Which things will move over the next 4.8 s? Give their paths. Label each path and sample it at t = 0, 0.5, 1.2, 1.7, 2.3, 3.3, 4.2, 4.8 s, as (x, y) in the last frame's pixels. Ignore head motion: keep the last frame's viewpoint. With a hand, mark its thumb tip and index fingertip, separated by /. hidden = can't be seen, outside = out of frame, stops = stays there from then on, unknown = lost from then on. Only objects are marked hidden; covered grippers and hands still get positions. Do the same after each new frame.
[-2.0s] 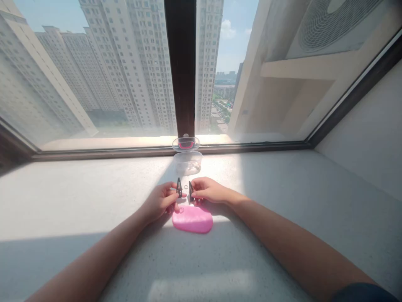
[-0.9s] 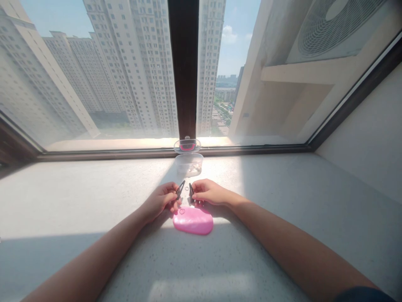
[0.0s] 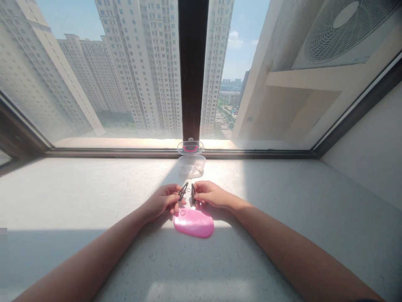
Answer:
black snap hair clip: (183, 191) (185, 195) (178, 188) (180, 187) (176, 185) (178, 183) (179, 185) (181, 190)
left hand: (182, 197)/(184, 196) (185, 202)/(184, 202) (185, 196)/(182, 196) (184, 194)/(187, 190) (179, 189)/(181, 190) (180, 187)/(179, 194) (182, 190)/(180, 194) (184, 195)/(182, 197)
right hand: (194, 198)/(194, 198) (196, 202)/(196, 198) (193, 193)/(195, 198) (194, 195)/(191, 193) (194, 195)/(196, 197) (193, 194)/(190, 194) (193, 189)/(186, 191) (192, 192)/(193, 197)

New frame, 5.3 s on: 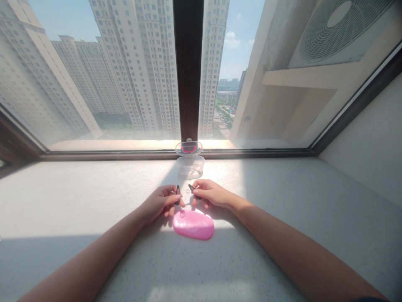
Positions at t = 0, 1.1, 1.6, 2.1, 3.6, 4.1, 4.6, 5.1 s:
left hand: (183, 196)/(180, 199) (183, 202)/(181, 201) (183, 204)/(182, 202) (183, 201)/(183, 201) stops

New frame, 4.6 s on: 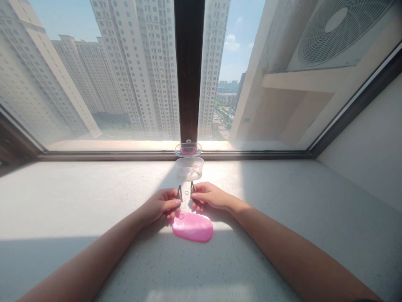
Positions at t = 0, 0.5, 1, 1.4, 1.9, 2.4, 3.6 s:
left hand: (182, 202)/(180, 205) (182, 201)/(181, 204) (181, 201)/(180, 202) (181, 201)/(182, 199) (180, 201)/(183, 192) (180, 201)/(183, 183) (181, 201)/(185, 187)
right hand: (190, 196)/(191, 200) (191, 198)/(190, 200) (191, 204)/(192, 201) (191, 200)/(188, 196) (192, 198)/(189, 193) (194, 198)/(187, 184) (193, 201)/(185, 186)

